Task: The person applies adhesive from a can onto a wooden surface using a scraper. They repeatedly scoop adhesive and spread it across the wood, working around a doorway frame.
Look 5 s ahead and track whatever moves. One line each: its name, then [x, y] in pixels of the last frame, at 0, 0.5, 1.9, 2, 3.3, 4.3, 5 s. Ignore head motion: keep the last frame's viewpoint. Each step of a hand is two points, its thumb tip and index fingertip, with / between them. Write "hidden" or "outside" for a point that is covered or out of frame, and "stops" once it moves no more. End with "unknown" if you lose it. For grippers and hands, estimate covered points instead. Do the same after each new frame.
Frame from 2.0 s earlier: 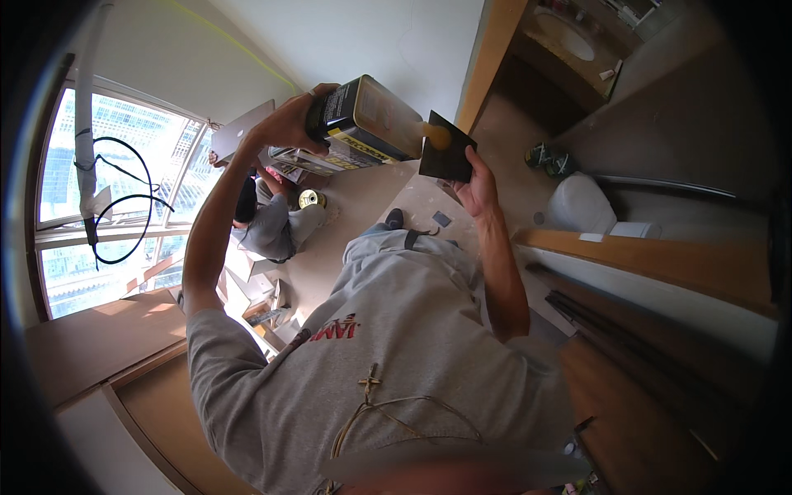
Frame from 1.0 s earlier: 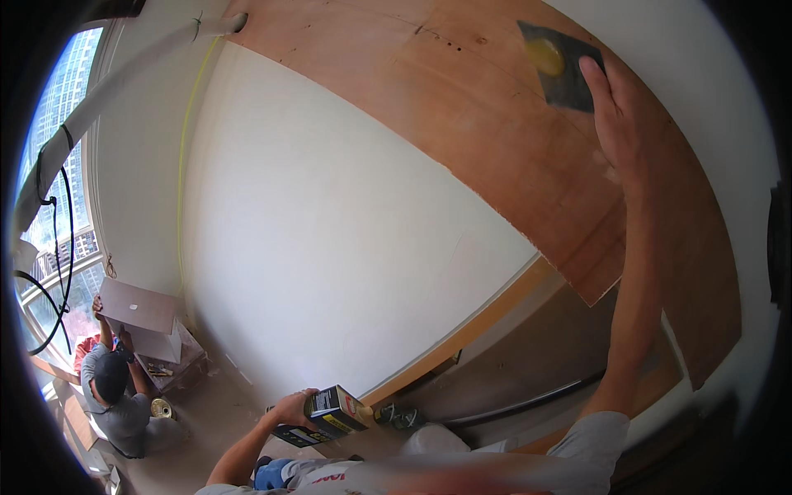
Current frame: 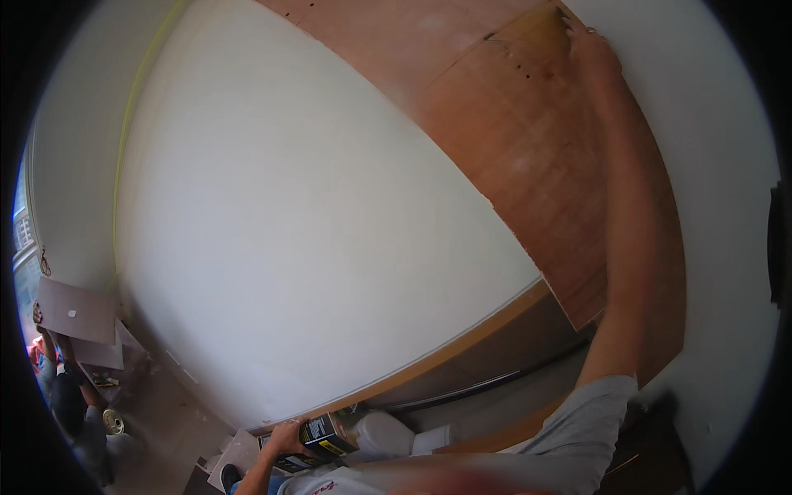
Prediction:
black and yellow adhesive can: [316, 441] [327, 450] stops
flat black scraper: [567, 22] [574, 6] [531, 43] [527, 46] [461, 122] [528, 68] [496, 174]
left hand: [313, 456]/[306, 420] [323, 462]/[320, 428] stops
right hand: [571, 34]/[569, 26] [581, 10]/[581, 4] [539, 44]/[542, 34] [535, 48]/[536, 37] [474, 137]/[463, 118] [533, 72]/[529, 56] [510, 186]/[494, 167]

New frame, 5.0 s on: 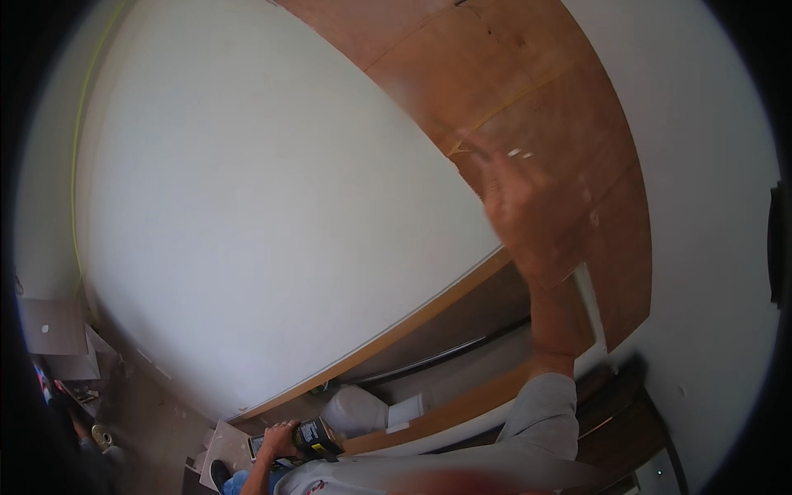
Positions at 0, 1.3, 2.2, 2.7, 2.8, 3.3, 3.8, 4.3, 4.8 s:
flat black scraper: [475, 151] [520, 90] [624, 97] [615, 91] [605, 107] [515, 190] [632, 166] [648, 132] [591, 168]
right hand: [491, 165]/[474, 144] [536, 117]/[528, 98] [636, 106]/[631, 93] [627, 102]/[625, 91] [613, 116]/[610, 102] [518, 221]/[510, 201] [646, 188]/[640, 169] [654, 145]/[652, 133] [601, 199]/[598, 180]

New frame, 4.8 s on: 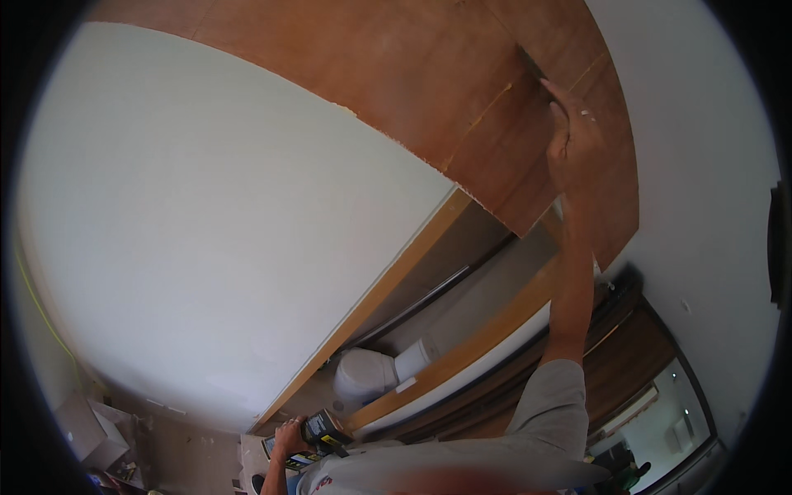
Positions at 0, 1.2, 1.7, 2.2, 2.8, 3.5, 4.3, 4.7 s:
flat black scraper: [535, 71] [618, 64] [601, 89] [495, 195] [619, 103] [609, 116] [479, 267] [544, 1]
right hand: [555, 107]/[547, 85] [631, 79]/[628, 66] [611, 104]/[603, 86] [506, 232]/[493, 211] [631, 116]/[627, 100] [618, 132]/[612, 112] [495, 284]/[485, 270] [561, 24]/outside

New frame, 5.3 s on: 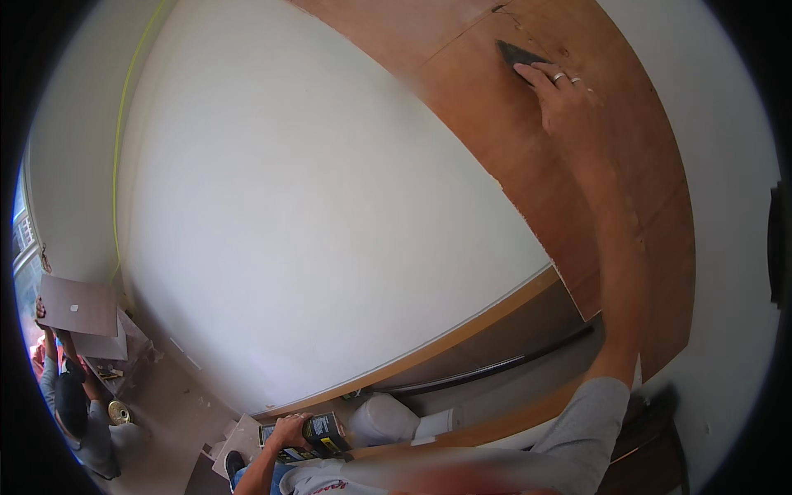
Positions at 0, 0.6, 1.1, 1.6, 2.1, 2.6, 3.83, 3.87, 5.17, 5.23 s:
black and yellow adhesive can: [317, 437] [321, 438] [322, 436] [320, 434] [325, 438] [328, 439] [328, 437] [327, 437] [408, 454] [410, 455]
flat black scraper: [521, 59] [520, 127] [536, 253] [645, 300] [608, 303] [612, 306] [431, 445] [415, 452] [383, 480] [383, 480]
left hand: [311, 451]/[311, 417] [312, 451]/[312, 417] [314, 451]/[312, 415] [306, 448]/[313, 413] [310, 449]/[314, 414] [311, 450]/[319, 417] [317, 444]/[340, 415] [316, 443]/[340, 414] [413, 457]/[420, 434] [415, 458]/[421, 434]
right hand: [545, 88]/[525, 71] [523, 157]/[510, 132] [560, 261]/[549, 237] [633, 314]/[643, 302] [601, 319]/[608, 304] [608, 326]/[612, 311] [448, 442]/[437, 438] [431, 451]/[421, 446] [397, 479]/[383, 472] [397, 479]/[383, 472]

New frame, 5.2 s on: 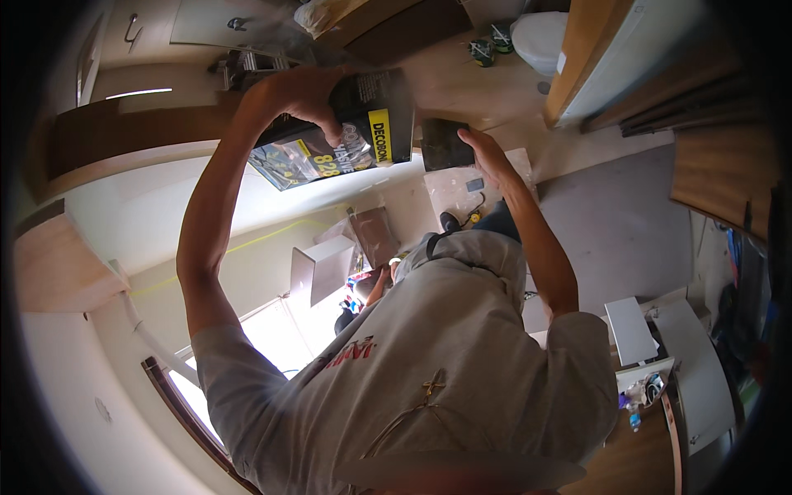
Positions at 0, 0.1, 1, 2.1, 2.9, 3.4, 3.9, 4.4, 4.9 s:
black and yellow adhesive can: [340, 130] [340, 131] [336, 127] [331, 139] [330, 140] [328, 142] [327, 146] [336, 155] [369, 167]
left hand: [323, 141]/[355, 78] [323, 141]/[356, 77] [320, 136]/[360, 67] [322, 144]/[348, 74] [320, 149]/[345, 77] [318, 151]/[344, 79] [316, 155]/[334, 90] [318, 190]/[321, 116] [342, 206]/[331, 149]
right hand: [461, 130]/[449, 129] [460, 130]/[447, 130] [456, 131]/[444, 131] [447, 136]/[435, 133] [446, 138]/[432, 135] [445, 137]/[432, 135] [447, 133]/[432, 133] [458, 131]/[444, 131] [462, 138]/[459, 136]

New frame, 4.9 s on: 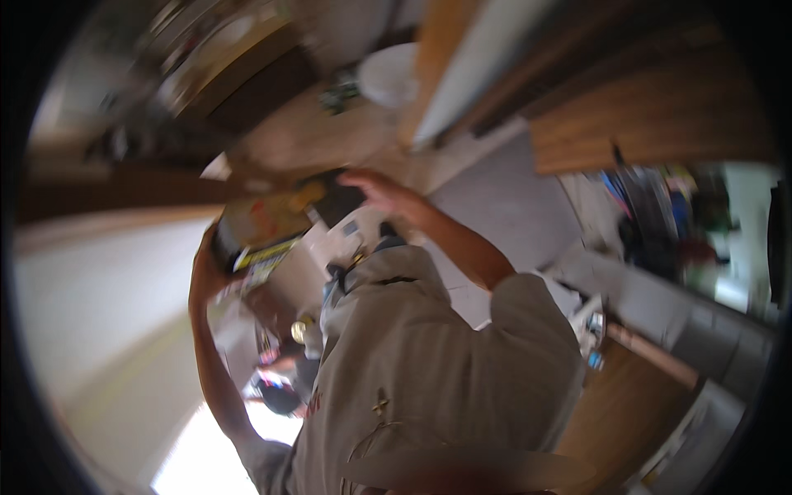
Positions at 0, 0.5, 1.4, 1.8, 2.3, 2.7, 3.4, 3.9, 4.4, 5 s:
black and yellow adhesive can: [260, 229] [275, 220] [281, 254] [277, 252] [281, 243] [287, 243] stops
flat black scraper: [329, 198] [346, 196] [239, 38] hidden hidden hidden hidden hidden hidden hidden
left hand: [245, 275]/[220, 219] [258, 265]/[236, 214] [298, 276]/[255, 268] [291, 272]/[249, 262] [287, 266]/[252, 238] [293, 265]/[258, 239] stops
right hand: [340, 177]/[334, 177] [355, 183]/[350, 179] outside/[244, 1] unknown

